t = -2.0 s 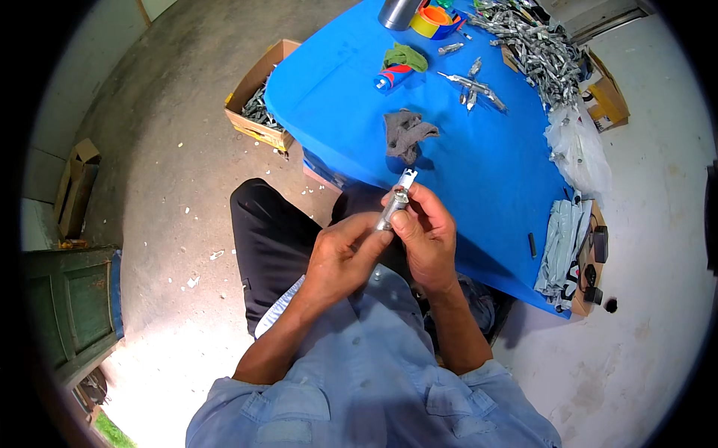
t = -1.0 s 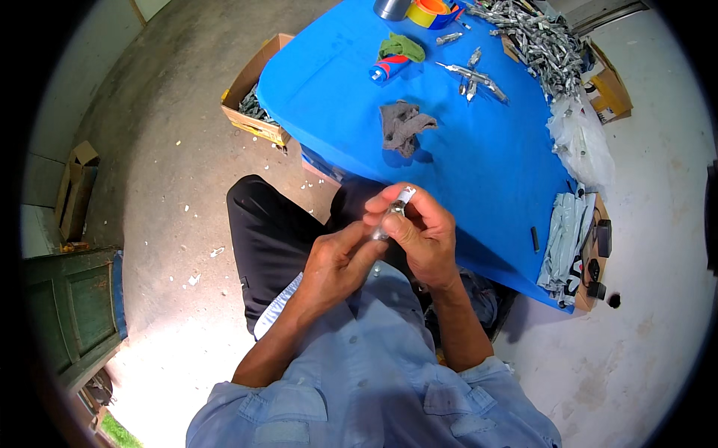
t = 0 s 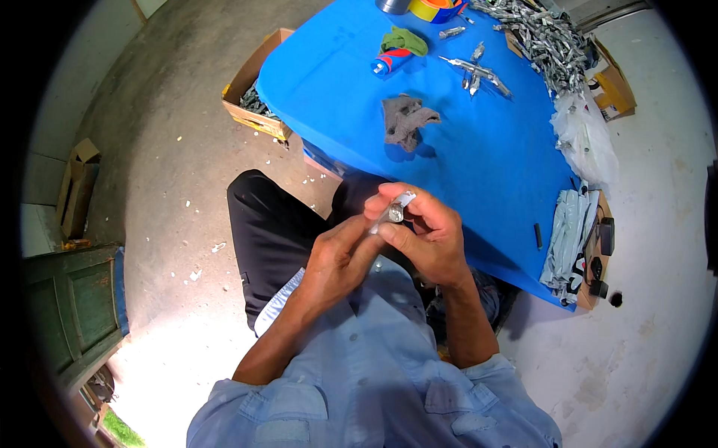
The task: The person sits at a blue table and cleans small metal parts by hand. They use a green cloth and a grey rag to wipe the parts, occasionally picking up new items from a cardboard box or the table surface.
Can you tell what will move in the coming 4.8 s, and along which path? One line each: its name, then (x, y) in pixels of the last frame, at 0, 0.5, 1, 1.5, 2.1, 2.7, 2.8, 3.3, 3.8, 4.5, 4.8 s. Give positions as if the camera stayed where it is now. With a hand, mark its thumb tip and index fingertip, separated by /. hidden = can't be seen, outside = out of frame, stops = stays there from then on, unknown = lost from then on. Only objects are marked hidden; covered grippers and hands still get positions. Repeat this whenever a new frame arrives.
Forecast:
small silver glass-and-metal tube part: (392, 213) (387, 219) (387, 219) (388, 220) (392, 216) (391, 212) (385, 208) (211, 254) (232, 155) hidden hidden
left hand: (384, 237)/(384, 221) (375, 238)/(379, 218) (375, 239)/(378, 222) (377, 237)/(377, 225) (379, 237)/(379, 221) (381, 237)/(382, 219) (374, 235)/(374, 219) (213, 253)/(218, 261) (226, 170)/(225, 185) (281, 182)/(274, 172) (281, 176)/(278, 171)
right hand: (386, 228)/(379, 189) (402, 218)/(377, 199) (400, 217)/(378, 197) (402, 217)/(382, 197) (404, 221)/(389, 195) (397, 222)/(392, 197) (391, 217)/(391, 185) (476, 198)/(480, 185) (479, 203)/(481, 193) (488, 201)/(491, 192) (492, 202)/(494, 191)

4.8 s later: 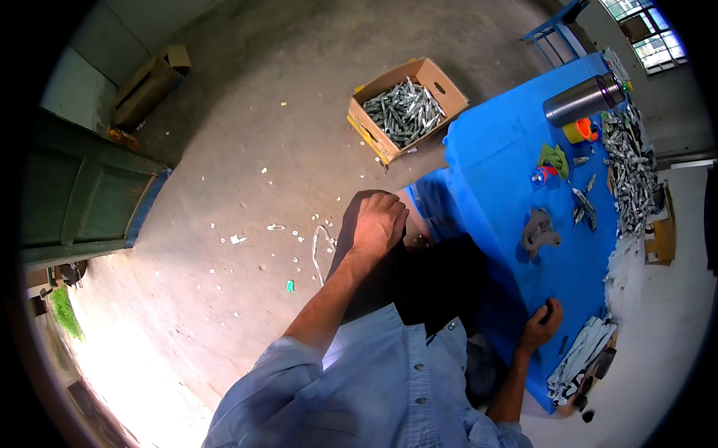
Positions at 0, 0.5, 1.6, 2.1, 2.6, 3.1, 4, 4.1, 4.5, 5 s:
small silver glass-and-metal tube part: (581, 197) (581, 197) (581, 197) (581, 197) (581, 198) (572, 228) (571, 252) (571, 253) (577, 256) (581, 263)
left hand: (404, 214)/(402, 207) (402, 215)/(406, 205) (384, 199)/(379, 196) (499, 181)/(488, 171) (492, 182)/(491, 177) (487, 178)/(485, 172) (494, 177)/(486, 169) (494, 177)/(486, 168) (490, 174)/(482, 166) (489, 176)/(484, 167)
right hand: (546, 308)/(551, 301) (547, 309)/(553, 302) (534, 304)/(540, 300) (578, 239)/(582, 233) (577, 212)/(582, 204) (572, 242)/(572, 233) (579, 255)/(579, 244) (580, 255)/(579, 244) (588, 256)/(585, 246) (594, 258)/(591, 248)

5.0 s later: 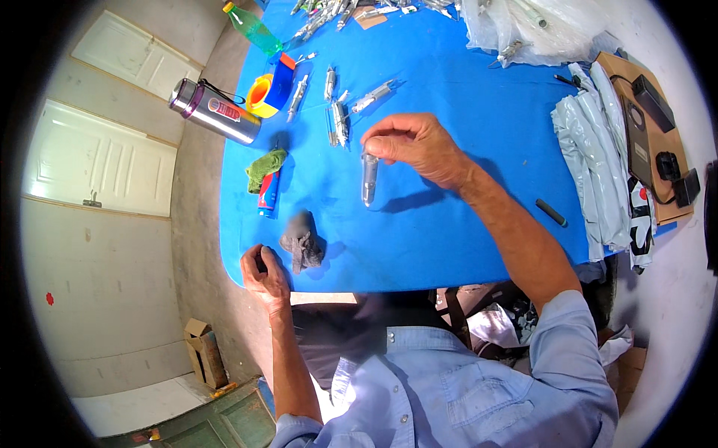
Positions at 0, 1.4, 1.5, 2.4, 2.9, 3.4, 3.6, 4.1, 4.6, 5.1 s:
small silver glass-and-metal tube part: (369, 176) (343, 214) (342, 215) (334, 211) (330, 214) (335, 256) (337, 279) (323, 314) (319, 321) (319, 323)
thin slotted metal strip: hidden hidden hidden hidden hidden (342, 239) (335, 252) (312, 293) (308, 301) (320, 288)
left hand: (264, 250)/(261, 248) (321, 209)/(325, 210) (316, 210)/(321, 211) (299, 204)/(316, 209) (297, 211)/(310, 214) (316, 254)/(324, 247) (305, 269)/(320, 269) (290, 303)/(305, 304) (289, 312)/(303, 308) (288, 320)/(302, 308)
right hand: (370, 146)/(362, 143) (332, 233)/(331, 224) (333, 240)/(331, 224) (336, 225)/(335, 212) (336, 229)/(340, 227) (347, 265)/(348, 257) (341, 278)/(341, 272) (323, 317)/(325, 309) (318, 322)/(321, 312) (319, 300)/(318, 296)

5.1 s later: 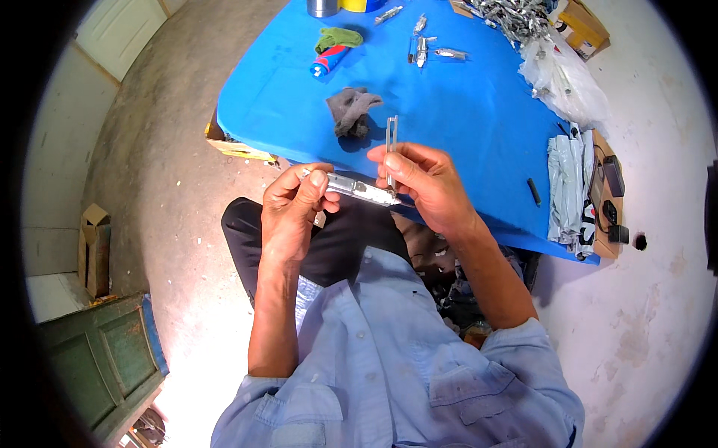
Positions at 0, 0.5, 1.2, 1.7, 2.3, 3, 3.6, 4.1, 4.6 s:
small silver glass-and-metal tube part: (355, 188) (338, 192) (374, 207) (373, 200) (377, 204) (384, 204) (413, 199) (413, 199) (411, 208)
thin slotted metal strip: (392, 146) (428, 193) hidden hidden hidden hidden hidden hidden hidden
left hand: (316, 173)/(329, 170) (292, 179)/(306, 174) (334, 186)/(348, 183) (349, 182)/(361, 184) (361, 193)/(361, 194) (366, 191)/(367, 190) (372, 182)/(371, 183) (366, 188)/(363, 190) (394, 192)/(392, 188)
right hand: (389, 155)/(370, 159) (439, 203)/(434, 203) (403, 215)/(405, 192) (382, 212)/(385, 196) (375, 223)/(374, 199) (382, 221)/(383, 199) (405, 208)/(404, 200) (409, 210)/(421, 195) (404, 218)/(406, 202)

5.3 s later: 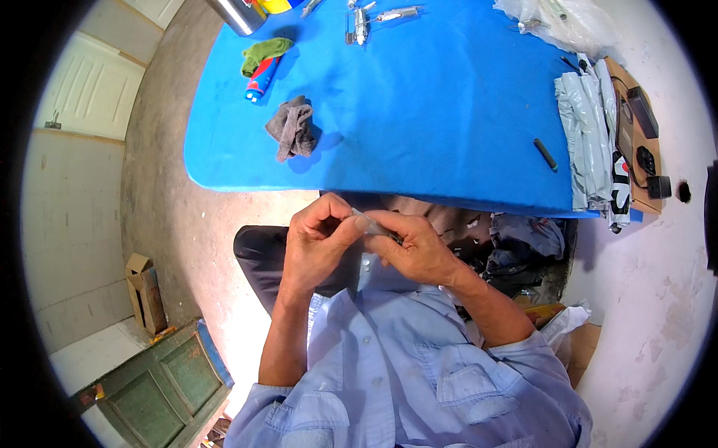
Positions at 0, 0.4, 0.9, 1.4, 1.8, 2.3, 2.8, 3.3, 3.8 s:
small silver glass-and-metal tube part: (376, 227) (374, 226) (369, 227) (366, 224) (366, 227) (354, 232) (340, 237) (335, 242) (335, 236)
left hand: (364, 220)/(356, 226) (363, 217)/(350, 228) (357, 213)/(348, 225) (331, 200)/(332, 213) (324, 201)/(331, 216) (308, 202)/(315, 222) (283, 210)/(296, 228) (275, 229)/(290, 243) (282, 230)/(293, 243)
right hand: (369, 243)/(363, 229) (369, 239)/(369, 228) (363, 238)/(363, 229) (384, 245)/(361, 224) (393, 242)/(364, 228) (389, 261)/(367, 239) (381, 271)/(374, 243) (387, 258)/(381, 245) (385, 244)/(383, 231)

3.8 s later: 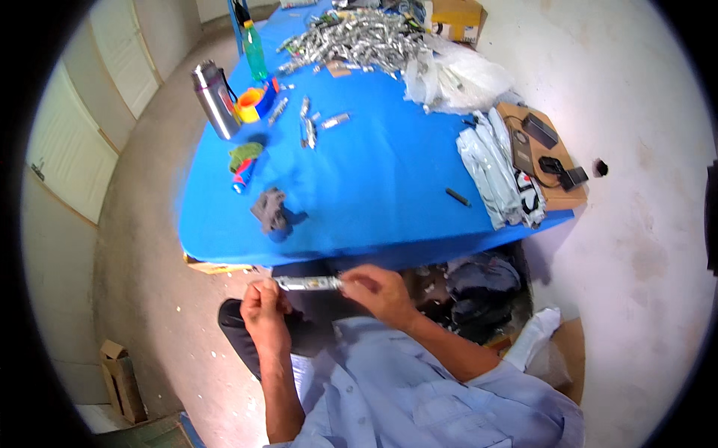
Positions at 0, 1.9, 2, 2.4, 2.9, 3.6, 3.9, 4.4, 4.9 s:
small silver glass-and-metal tube part: (309, 283) (411, 184) (410, 185) (401, 195) (386, 211) (345, 153) (340, 152) (340, 146) (336, 147)
grey rag: (270, 209) (270, 209) (270, 209) (270, 209) (270, 209) (273, 213) (261, 183) (269, 166) (266, 173)
left hand: (268, 281)/(277, 293) (179, 295)/(187, 306) (174, 293)/(181, 302) (177, 267)/(174, 266) (261, 250)/(262, 243) (276, 231)/(267, 213) (260, 201)/(259, 182) (281, 185)/(277, 167) (315, 208)/(313, 195)
right hand: (347, 284)/(344, 277) (400, 162)/(401, 159) (399, 161)/(400, 159) (379, 174)/(382, 180) (377, 191)/(375, 184) (341, 135)/(334, 134) (336, 137)/(326, 136) (344, 131)/(326, 131) (341, 136)/(320, 135)

